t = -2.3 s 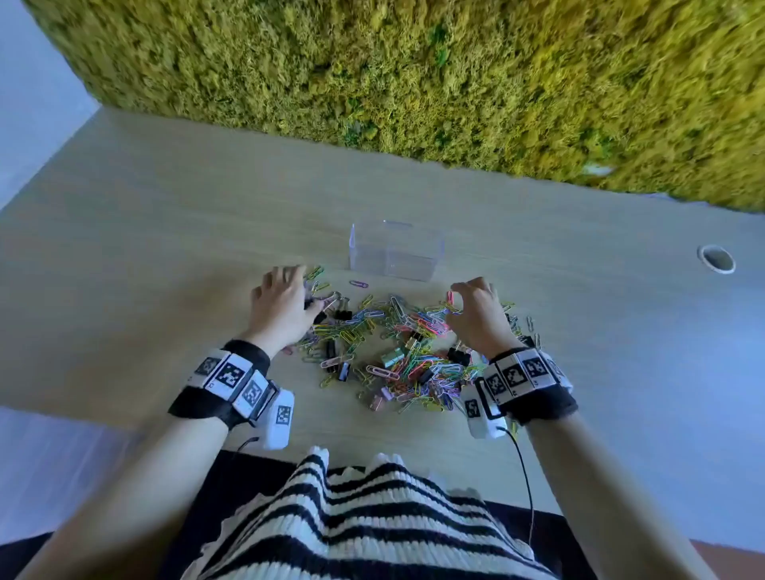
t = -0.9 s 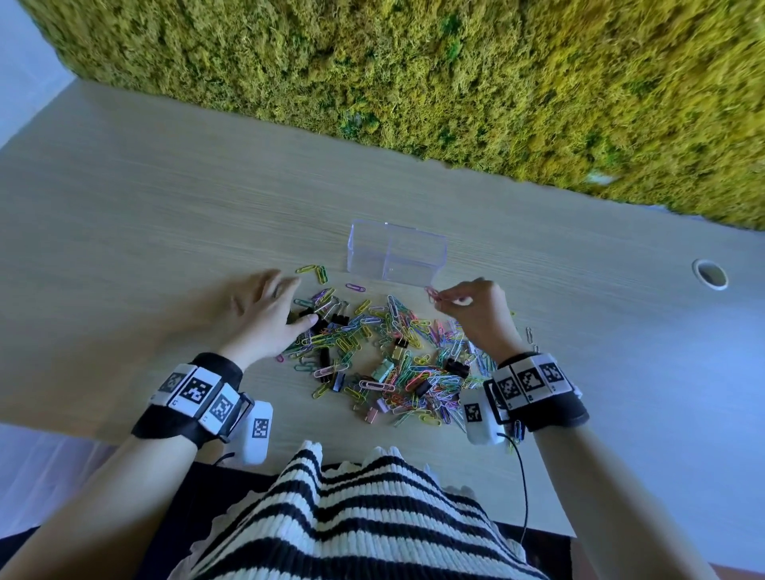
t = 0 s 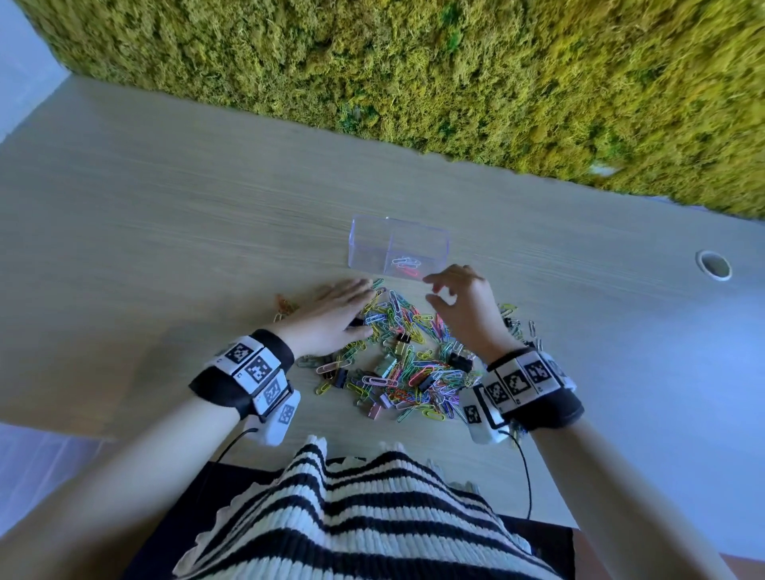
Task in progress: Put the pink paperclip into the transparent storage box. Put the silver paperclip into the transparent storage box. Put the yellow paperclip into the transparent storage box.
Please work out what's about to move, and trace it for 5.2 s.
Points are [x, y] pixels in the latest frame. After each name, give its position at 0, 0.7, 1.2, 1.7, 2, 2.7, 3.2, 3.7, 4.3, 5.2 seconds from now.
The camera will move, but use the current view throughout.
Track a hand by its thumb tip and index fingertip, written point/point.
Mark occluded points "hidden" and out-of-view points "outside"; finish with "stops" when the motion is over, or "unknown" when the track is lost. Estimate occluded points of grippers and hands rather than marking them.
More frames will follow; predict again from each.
silver paperclips: hidden hidden [401, 325] [412, 293] [419, 218] hidden hidden hidden hidden hidden
left hand: [372, 329]/[375, 286] [376, 337]/[386, 290] [358, 338]/[357, 301] [379, 342]/[383, 302] [383, 321]/[396, 283] [379, 349]/[371, 311] [395, 337]/[391, 308] [395, 337]/[386, 311] [381, 340]/[387, 293] [392, 338]/[387, 320]
right hand: [430, 296]/[424, 278] [392, 332]/[408, 296] [399, 332]/[390, 321] [413, 303]/[415, 291] [423, 230]/[426, 218] [452, 311]/[445, 282] [440, 330]/[432, 305] [436, 316]/[433, 303] [412, 328]/[408, 323] [397, 346]/[400, 319]

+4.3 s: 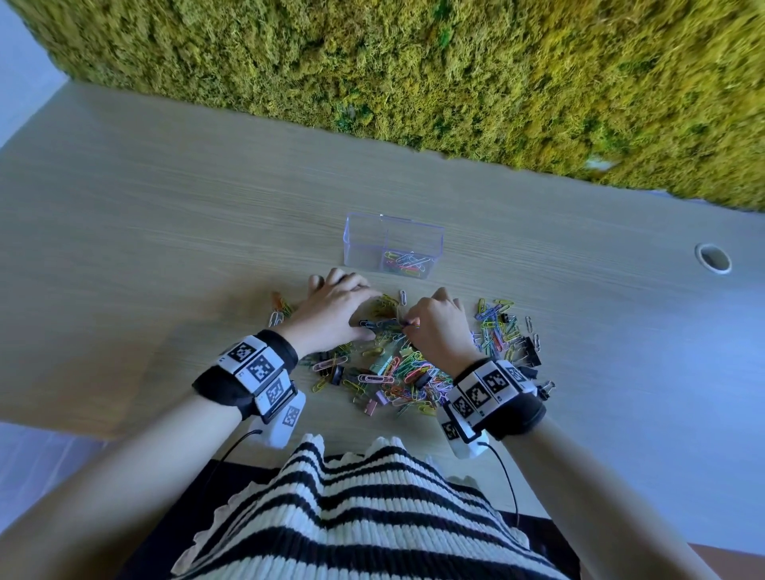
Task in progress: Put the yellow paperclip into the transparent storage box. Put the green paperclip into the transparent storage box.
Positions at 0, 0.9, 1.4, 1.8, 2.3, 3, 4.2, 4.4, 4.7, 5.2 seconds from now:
yellow and blue paperclips: hidden hidden [391, 301] [433, 231] hidden hidden hidden hidden hidden hidden
pale paperclip: hidden hidden hidden hidden hidden hidden [426, 305] [430, 254] [410, 239] hidden
left hand: [377, 336]/[382, 290] [388, 334]/[383, 317] [392, 307]/[389, 295] [427, 232]/[424, 223] [421, 251]/[423, 224] [411, 354]/[421, 330] [382, 341]/[387, 304] [386, 339]/[389, 313] [382, 340]/[391, 304] [386, 333]/[382, 318]
right hand: [408, 325]/[404, 319] [392, 343]/[396, 316] [412, 326]/[421, 309] [424, 322]/[431, 309] [443, 360]/[444, 312] [428, 355]/[430, 334] [434, 303]/[433, 302] [435, 252]/[435, 249] [414, 237]/[415, 236] [408, 317]/[401, 292]

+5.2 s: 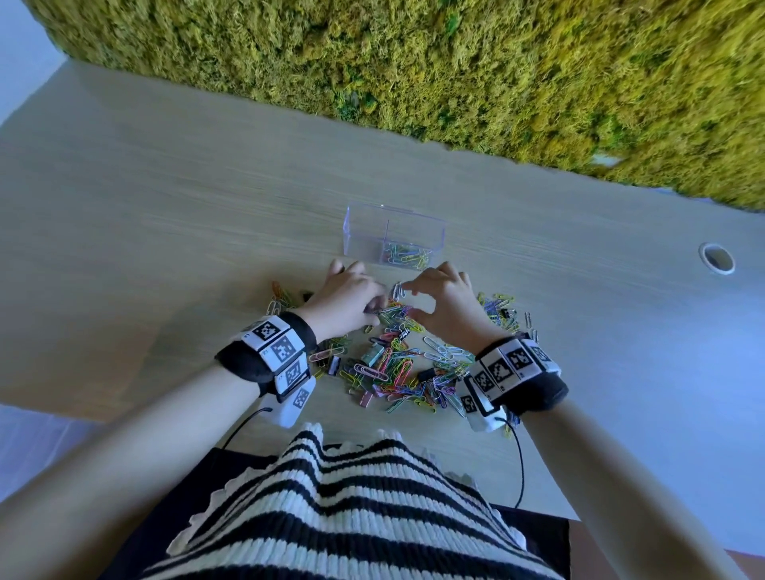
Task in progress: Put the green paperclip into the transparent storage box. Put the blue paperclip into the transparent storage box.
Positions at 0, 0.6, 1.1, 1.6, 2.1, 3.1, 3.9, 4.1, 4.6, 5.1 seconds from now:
dark green paperclip: hidden hidden [421, 308] [416, 229] hidden hidden hidden hidden hidden hidden
thin colored paperclip: hidden hidden hidden hidden hidden hidden hidden hidden [350, 305] [412, 224]
left hand: [384, 325]/[380, 310] [378, 334]/[385, 295] [374, 324]/[371, 279] [336, 300]/[339, 269] [326, 328]/[330, 301] [311, 289]/[309, 262] [279, 352]/[282, 310] [308, 337]/[305, 310] [305, 333]/[316, 285] [320, 336]/[332, 283]
right hand: [407, 309]/[400, 284] [401, 323]/[392, 300] [417, 309]/[414, 304] [424, 232]/[421, 230] [395, 302]/[391, 287] [381, 327]/[369, 296] [333, 355]/[333, 291] [326, 342]/[330, 304] [342, 310]/[343, 298] [409, 228]/[411, 221]

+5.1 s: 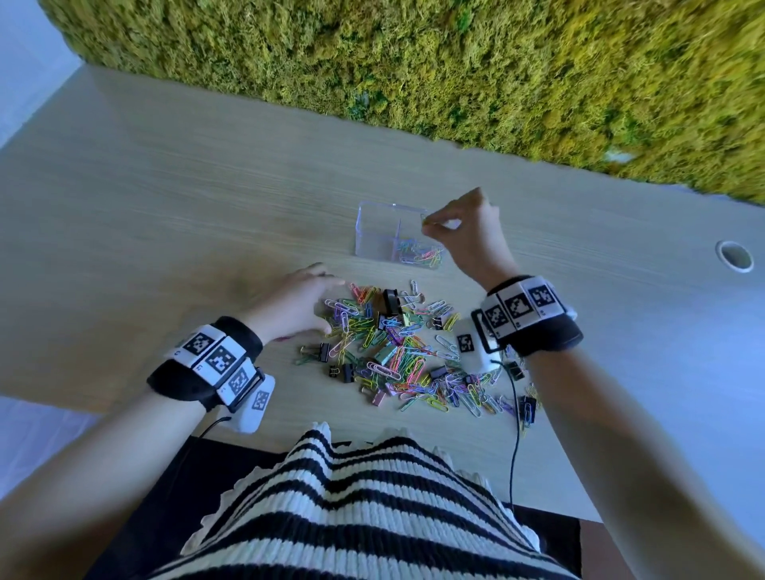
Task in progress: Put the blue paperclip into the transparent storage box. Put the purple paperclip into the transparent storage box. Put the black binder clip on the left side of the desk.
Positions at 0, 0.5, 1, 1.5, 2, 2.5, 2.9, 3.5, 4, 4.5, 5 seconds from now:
purple paperclip: hidden [349, 312] [360, 302] [393, 256] [442, 228] hidden hidden hidden hidden hidden hidden
green paperclips: hidden hidden hidden hidden hidden [424, 325] [435, 230] hidden hidden hidden hidden
left hand: [332, 335]/[344, 282] [347, 325]/[356, 304] [360, 311]/[358, 300] [399, 270]/[397, 259] [435, 236]/[431, 231] [398, 225]/[393, 189] [377, 236]/[373, 198] [375, 236]/[372, 195] [339, 295]/[331, 260] [314, 374]/[333, 307] [387, 312]/[383, 281]
right hand: [422, 226]/[424, 220] [426, 244]/[430, 227] [419, 355]/[409, 329] [410, 360]/[402, 339] [416, 347]/[409, 340] [426, 331]/[424, 315] [443, 236]/[446, 224] [482, 246]/[477, 224] [471, 352]/[474, 310] [531, 409]/[553, 352] [479, 335]/[476, 307]

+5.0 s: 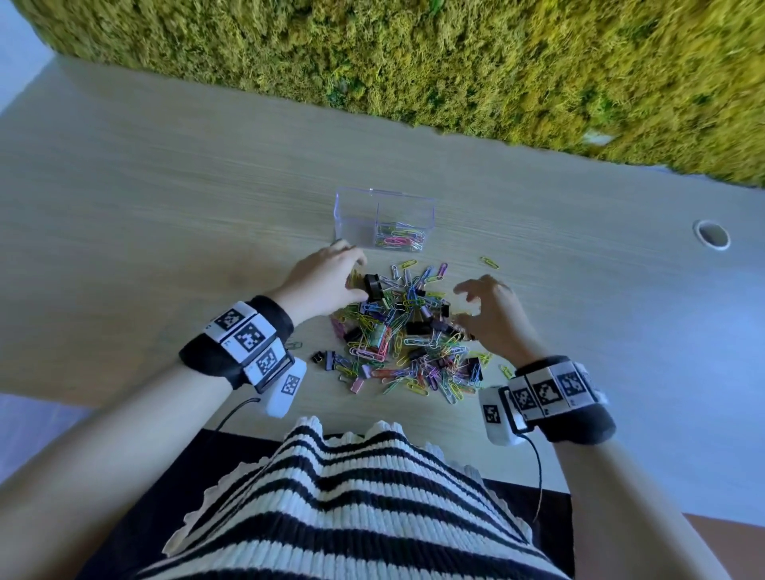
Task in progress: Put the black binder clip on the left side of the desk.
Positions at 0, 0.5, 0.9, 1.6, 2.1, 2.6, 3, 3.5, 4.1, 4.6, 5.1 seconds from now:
large black binder clip: [373, 287] [372, 283] [329, 257] hidden hidden [311, 263] stops
light paperclip: hidden hidden hidden [427, 294] [422, 208] hidden hidden hidden hidden hidden hidden
small silver binder clip: hidden hidden hidden hidden hidden hidden [421, 292] [471, 269] [451, 266] [434, 264] [446, 260]
left hand: [367, 297]/[363, 266] [383, 293]/[376, 275] [340, 268]/[329, 248] [361, 270]/[355, 247] [376, 290]/[372, 276] [392, 319]/[384, 302] [398, 314]/[394, 302] [399, 295]/[393, 294] [342, 252]/[341, 258] [362, 256]/[358, 250] [413, 295]/[424, 261]
right hand: [458, 317]/[456, 289] [455, 297]/[459, 296] [443, 283]/[450, 265] [435, 303]/[425, 302] [428, 208]/[426, 204] [431, 279]/[426, 273] [426, 292]/[426, 294] [478, 268]/[477, 260] [493, 296]/[467, 287] [472, 296]/[444, 271] [485, 289]/[452, 256]

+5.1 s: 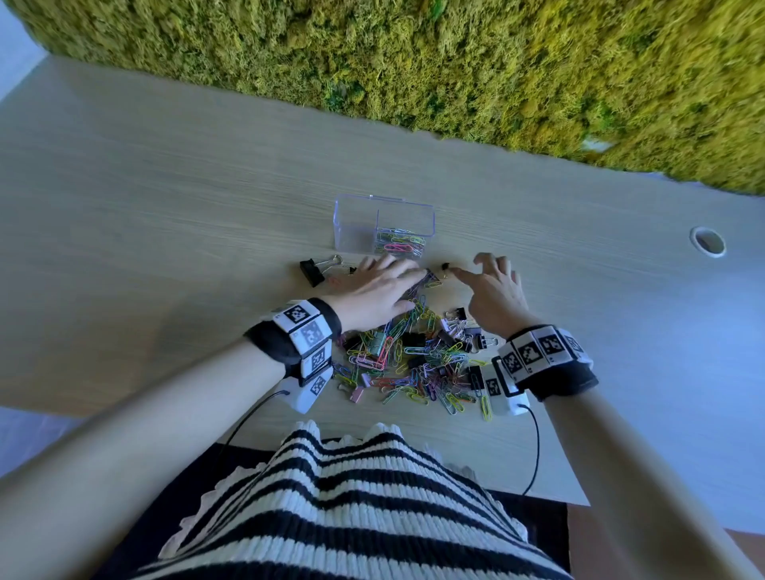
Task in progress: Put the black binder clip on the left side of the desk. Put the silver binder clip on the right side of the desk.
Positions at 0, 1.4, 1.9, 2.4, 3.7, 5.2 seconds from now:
small silver binder clip: [446, 267] [462, 265] stops
blue paperclips: hidden [418, 305] [436, 225] hidden hidden hidden
left hand: [413, 302]/[424, 268] [381, 297]/[387, 278] [382, 299]/[379, 292] [387, 321]/[374, 303] [359, 280]/[351, 274] [382, 297]/[390, 277]
right hand: [485, 297]/[452, 263] [419, 311]/[408, 306] [437, 221]/[437, 210] [433, 240]/[424, 228] [475, 307]/[462, 304] [441, 311]/[416, 301]

